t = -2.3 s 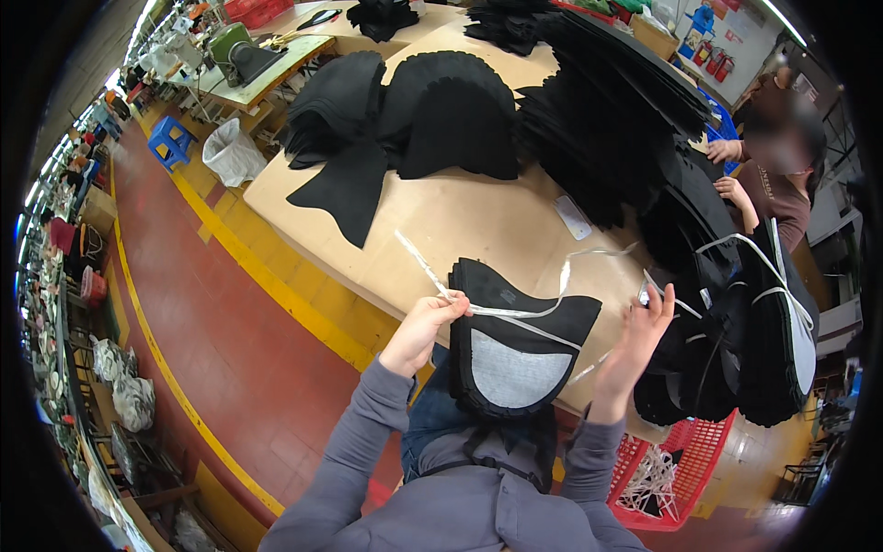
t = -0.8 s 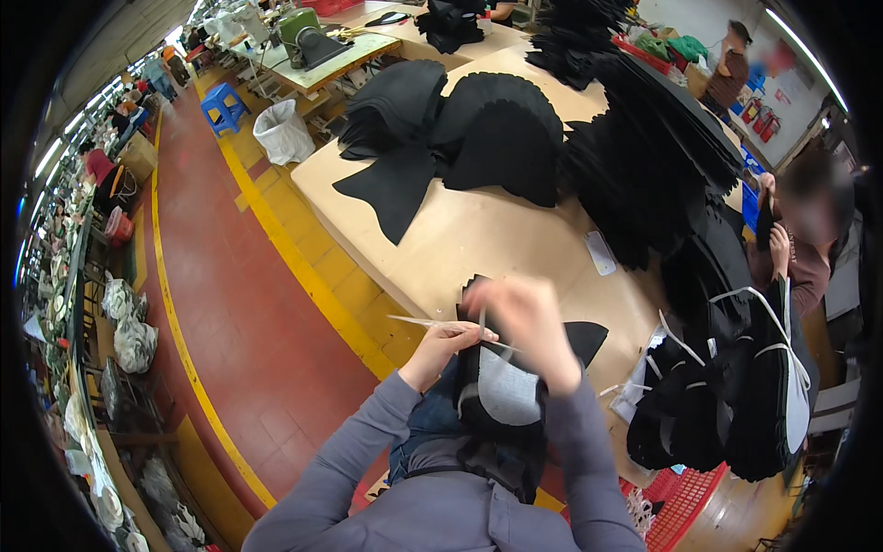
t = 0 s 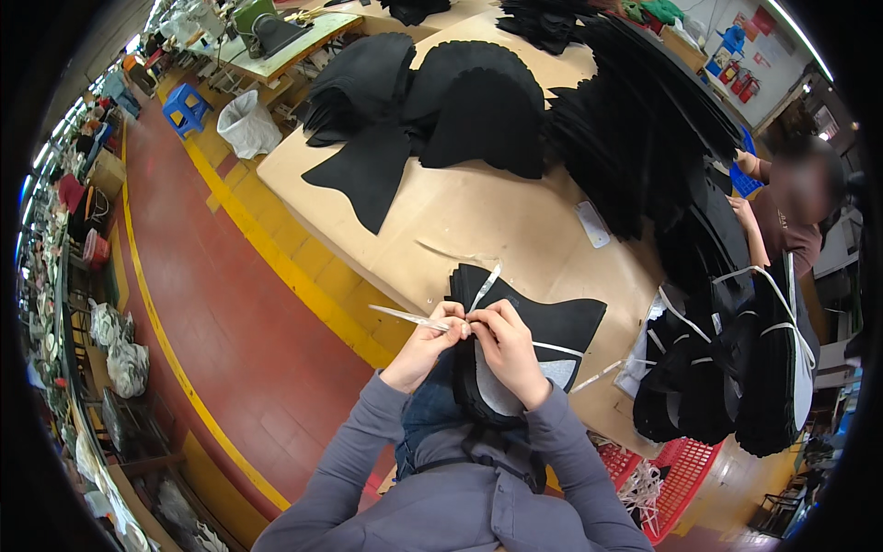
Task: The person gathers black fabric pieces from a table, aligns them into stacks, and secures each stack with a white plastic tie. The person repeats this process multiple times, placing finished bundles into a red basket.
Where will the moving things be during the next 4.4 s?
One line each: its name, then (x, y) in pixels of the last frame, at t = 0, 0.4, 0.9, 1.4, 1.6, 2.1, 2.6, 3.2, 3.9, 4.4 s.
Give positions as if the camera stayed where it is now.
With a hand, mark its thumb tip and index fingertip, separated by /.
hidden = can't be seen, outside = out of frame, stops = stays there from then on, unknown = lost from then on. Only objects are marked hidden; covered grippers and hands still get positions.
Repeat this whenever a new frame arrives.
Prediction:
black fabric stack with grey patch: (531, 345) (531, 345) (522, 342) (524, 354) (552, 293) hidden (816, 340) (813, 345) (817, 315) (818, 323)
white tie strip: (469, 324) (471, 330) (480, 336) (488, 370) (525, 370) hidden (846, 326) (832, 315) (829, 311) (820, 305)
left hand: (461, 326)/(462, 317) (442, 293)/(448, 303) (426, 297)/(423, 286) (453, 380)/(435, 318) (419, 354)/(398, 243) unknown
right hand: (474, 329)/(475, 318) (502, 361)/(514, 370) (545, 376)/(546, 373) (553, 376)/(578, 348) (717, 507)/(822, 421) unknown

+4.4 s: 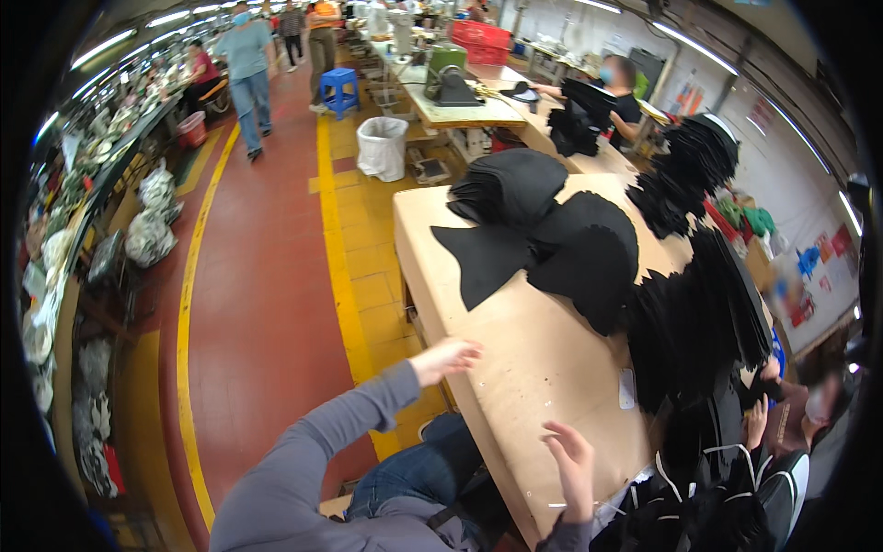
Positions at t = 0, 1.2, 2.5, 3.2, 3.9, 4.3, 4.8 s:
single black fabric piece: (483, 259) (507, 246) hidden hidden hidden hidden hidden
stack of curved black fabric pieces: (513, 182) (513, 182) (525, 186) (523, 207) (523, 366) (554, 392) (542, 451)
left hand: (476, 345)/(483, 350) (489, 217)/(494, 208) (499, 183)/(526, 176) (499, 226)/(497, 209) (474, 382)/(474, 358) (486, 404)/(491, 374) (533, 420)/(539, 371)
right hand: (549, 442)/(549, 427) (517, 308)/(516, 303) (506, 312)/(504, 311) (550, 309)/(525, 302) (544, 420)/(570, 383) (627, 458)/(658, 400) (650, 475)/(649, 430)

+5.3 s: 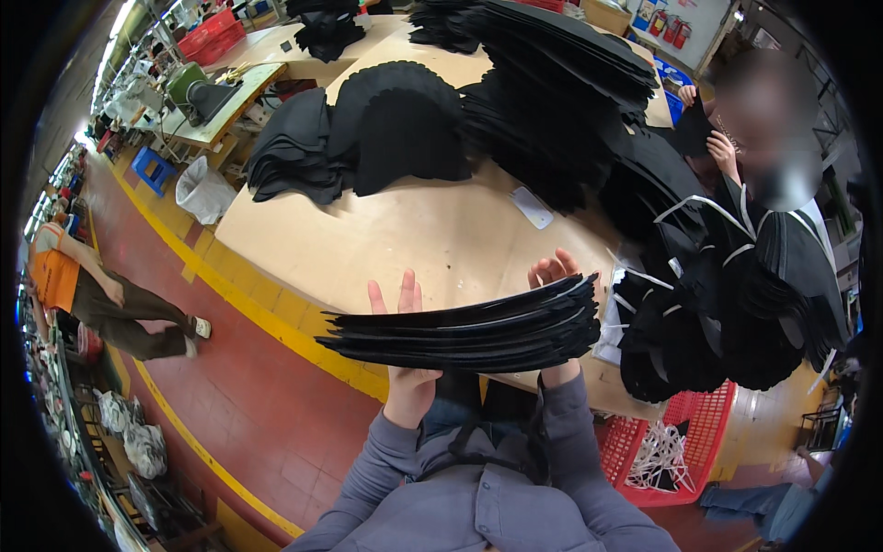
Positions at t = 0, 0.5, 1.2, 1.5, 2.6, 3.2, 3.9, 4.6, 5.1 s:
stack of curved black fabric pieces: (466, 331) (460, 317) (445, 323) (461, 310) (500, 328) (493, 279) (476, 307) (461, 309) (455, 309)
left hand: (446, 373)/(372, 282) (444, 347)/(415, 307) (484, 346)/(442, 274) (437, 319)/(408, 283) (458, 347)/(439, 290) (428, 323)/(450, 285) (465, 326)/(446, 292) (452, 344)/(411, 258) (447, 341)/(416, 271)
right hand: (600, 274)/(558, 250) (575, 282)/(538, 268) (506, 331)/(506, 272) (530, 332)/(591, 281) (516, 364)/(561, 318) (551, 361)/(592, 270) (560, 307)/(530, 288) (538, 306)/(532, 274) (472, 371)/(501, 339)

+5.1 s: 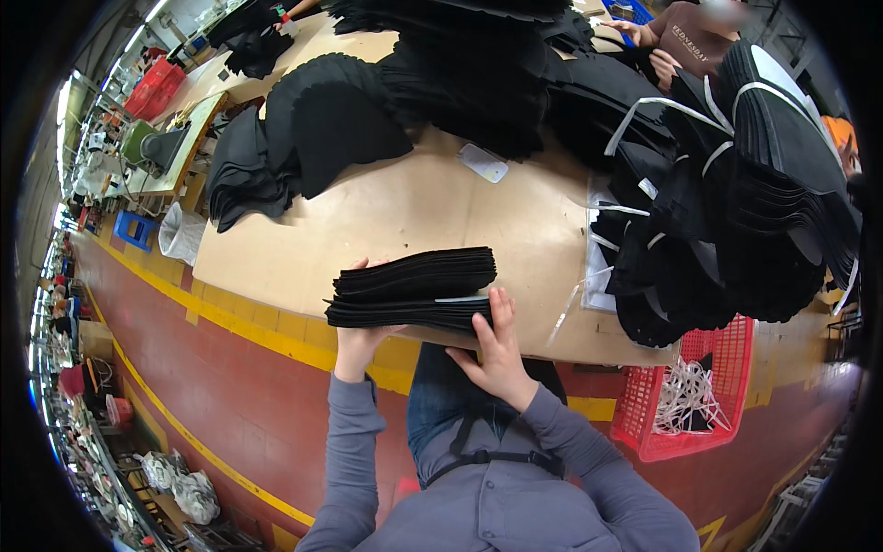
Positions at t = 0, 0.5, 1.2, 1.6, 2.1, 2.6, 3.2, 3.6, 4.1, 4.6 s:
stack of curved black fabric pieces: (414, 290) (414, 291) (415, 293) (420, 285) (419, 280) (428, 291) (437, 301) stops
left hand: (413, 325)/(366, 260) (410, 326)/(364, 262) (406, 313)/(374, 261) (367, 334)/(382, 282) (425, 330)/(397, 287) (437, 317)/(409, 269) (441, 331)/(414, 276) (446, 334)/(419, 282) (448, 337)/(418, 289) (448, 334)/(423, 293)
right hand: (451, 349)/(468, 311) (460, 340)/(509, 271) (468, 324)/(512, 254) (451, 340)/(524, 247) (504, 263)/(495, 245) (449, 300)/(451, 270) (471, 317)/(501, 273) (468, 320)/(481, 309) (456, 325)/(488, 265) (467, 322)/(497, 269)

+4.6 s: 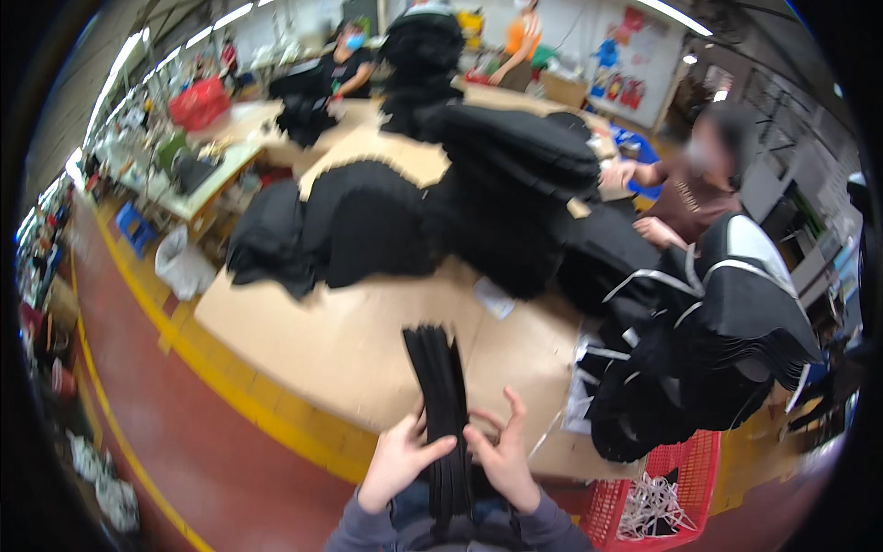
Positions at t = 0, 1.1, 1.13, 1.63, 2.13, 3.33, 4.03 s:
stack of curved black fabric pieces: (444, 414) (450, 422) (451, 422) (455, 421) (457, 422) (463, 424) (466, 426)
left hand: (452, 439)/(431, 402) (450, 453)/(443, 428) (449, 453)/(443, 428) (453, 451)/(446, 424) (456, 453)/(448, 415) (455, 458)/(446, 415) (457, 462)/(443, 411)
right hand: (469, 432)/(500, 393) (478, 433)/(486, 427) (484, 432)/(487, 426) (478, 432)/(485, 425) (469, 436)/(478, 430) stops

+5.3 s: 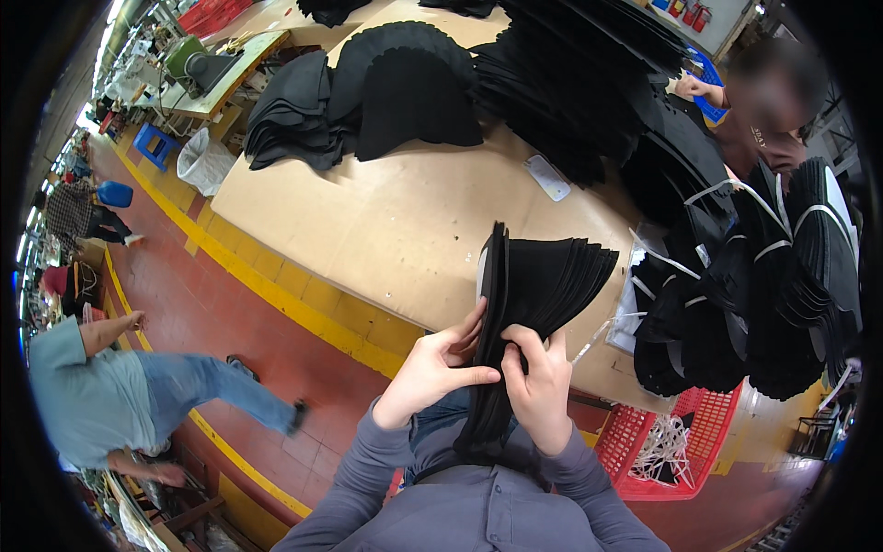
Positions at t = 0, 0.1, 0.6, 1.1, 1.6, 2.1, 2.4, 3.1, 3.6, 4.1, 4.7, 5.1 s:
stack of curved black fabric pieces: (513, 320) (513, 320) (512, 324) (528, 322) (516, 308) (499, 317) (496, 315) (496, 319) (497, 320) (501, 321) stops
thin bunch of black fabric pieces: hidden hidden (469, 305) (290, 97) (315, 95) stops
left hand: (496, 378)/(484, 304) (497, 379)/(484, 305) (466, 357)/(468, 326) (283, 110)/(263, 117) (511, 380)/(478, 311) (494, 370)/(462, 302) (491, 369)/(453, 302) (490, 370)/(462, 307) (489, 372)/(462, 308) (489, 373)/(468, 313) (490, 375)/(470, 313) (491, 381)/(471, 311)
right hand: (499, 348)/(509, 335) (497, 350)/(508, 336) (508, 350)/(522, 331) (536, 347)/(553, 329) (513, 344)/(557, 292) (519, 340)/(525, 306) (514, 337)/(516, 332) (504, 349)/(514, 338) (507, 349)/(520, 339) (507, 350)/(513, 340) stops

